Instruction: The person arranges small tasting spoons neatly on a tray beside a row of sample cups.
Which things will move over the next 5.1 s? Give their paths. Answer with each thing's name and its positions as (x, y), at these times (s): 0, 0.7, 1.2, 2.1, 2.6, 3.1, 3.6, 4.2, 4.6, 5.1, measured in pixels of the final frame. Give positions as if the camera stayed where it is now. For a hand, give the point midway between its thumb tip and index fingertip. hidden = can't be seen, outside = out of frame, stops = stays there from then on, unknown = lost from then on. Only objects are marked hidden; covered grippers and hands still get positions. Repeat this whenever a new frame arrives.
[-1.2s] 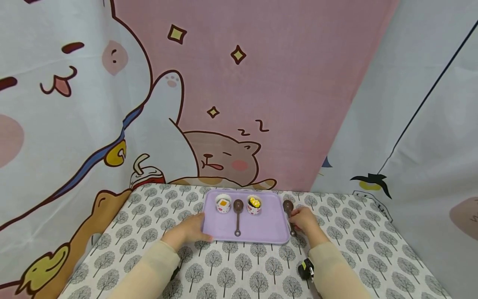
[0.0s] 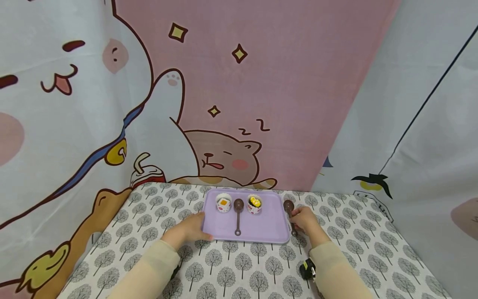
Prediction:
brown plastic tasting spoon: (291, 217) (292, 218) (296, 216) (294, 213) (289, 211) (282, 212) (278, 213) (275, 214) stops
right hand: (297, 220) (299, 221) (302, 219) (300, 216) (294, 214) (288, 215) (284, 215) (281, 217) stops

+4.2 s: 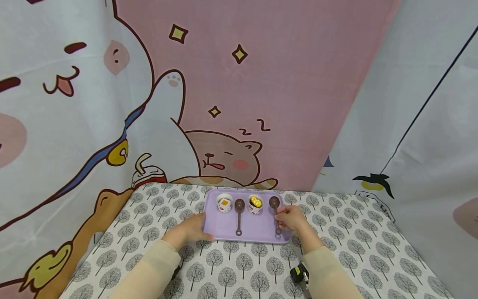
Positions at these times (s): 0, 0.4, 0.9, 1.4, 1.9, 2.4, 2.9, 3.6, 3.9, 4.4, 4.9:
right hand: (282, 217) (280, 218) (279, 219) (279, 220) (279, 222) (279, 220) (279, 220) (281, 221) (283, 223) (286, 226) (288, 229)

